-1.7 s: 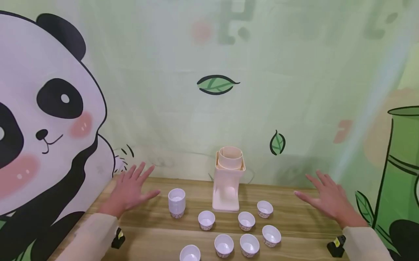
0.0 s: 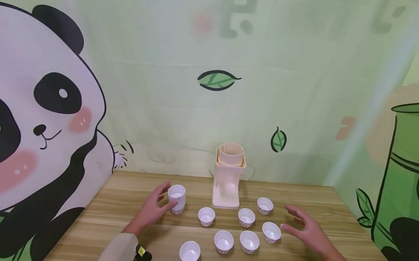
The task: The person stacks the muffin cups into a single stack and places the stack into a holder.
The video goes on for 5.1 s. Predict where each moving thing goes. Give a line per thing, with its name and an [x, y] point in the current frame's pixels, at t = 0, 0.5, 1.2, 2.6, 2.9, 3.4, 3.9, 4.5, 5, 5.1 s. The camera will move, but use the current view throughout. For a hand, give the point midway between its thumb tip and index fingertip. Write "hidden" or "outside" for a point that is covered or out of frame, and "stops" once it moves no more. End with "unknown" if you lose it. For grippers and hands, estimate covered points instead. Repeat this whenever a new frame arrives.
white muffin cup: [271, 233] [271, 233] [271, 233] [272, 230] [274, 227] [273, 221] [268, 216] [256, 210] [245, 205] [243, 203]
right hand: [275, 208] [269, 219] [264, 222] [263, 222] [264, 218] [264, 213] [259, 207] [249, 202] [238, 197] [236, 196]

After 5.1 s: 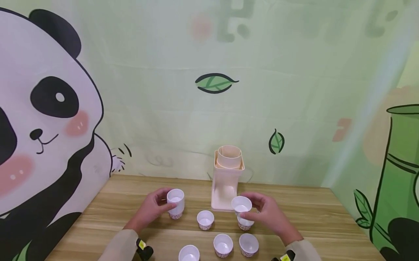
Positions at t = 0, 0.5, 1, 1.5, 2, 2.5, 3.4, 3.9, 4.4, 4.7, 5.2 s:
white muffin cup: [242, 206] [232, 201] [225, 195] [214, 193] [204, 191] [195, 191] [180, 189] [177, 190] [175, 189] [176, 192] [175, 194]
right hand: [235, 199] [227, 194] [220, 189] [211, 187] [202, 186] [194, 185] [179, 182] [177, 183] [175, 183] [175, 185] [175, 187]

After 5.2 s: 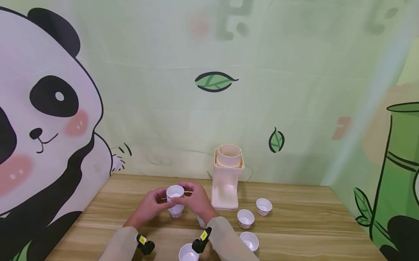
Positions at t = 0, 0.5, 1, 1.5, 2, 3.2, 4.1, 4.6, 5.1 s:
right hand: [175, 186] [175, 187] [174, 188] [175, 188] [185, 186] [216, 200] [244, 220] [245, 229] [242, 230]

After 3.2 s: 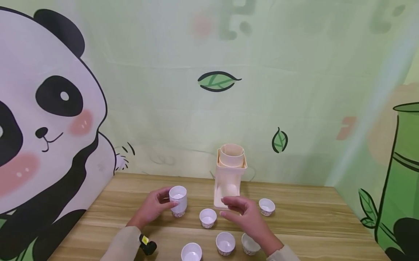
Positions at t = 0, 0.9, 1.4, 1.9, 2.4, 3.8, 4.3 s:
white muffin cup: [250, 244] [250, 244] [250, 244] [250, 244] [251, 243] [250, 236] [243, 228]
right hand: [219, 200] [247, 221] [247, 229] [245, 231] [243, 232] [242, 227] [236, 218]

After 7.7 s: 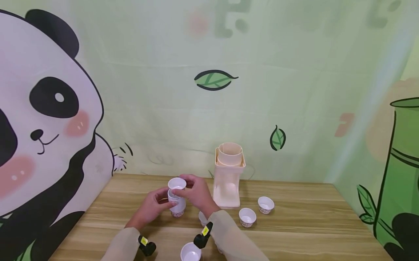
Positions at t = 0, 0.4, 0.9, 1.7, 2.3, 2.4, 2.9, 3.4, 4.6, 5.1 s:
right hand: [175, 179] [175, 183] [175, 185] [175, 187] [182, 186] [183, 186] [194, 186] [211, 187] [253, 191] [262, 193]

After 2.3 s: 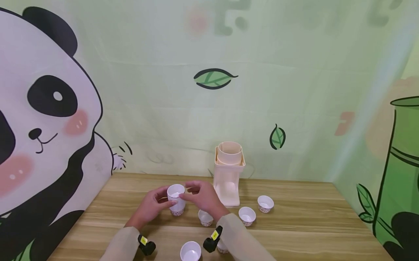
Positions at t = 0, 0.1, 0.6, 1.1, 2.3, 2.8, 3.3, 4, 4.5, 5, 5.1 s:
right hand: [181, 185] [183, 185] [194, 185] [210, 186] [253, 190] [261, 192] [260, 194] [257, 195] [256, 196] [255, 193] [255, 192]

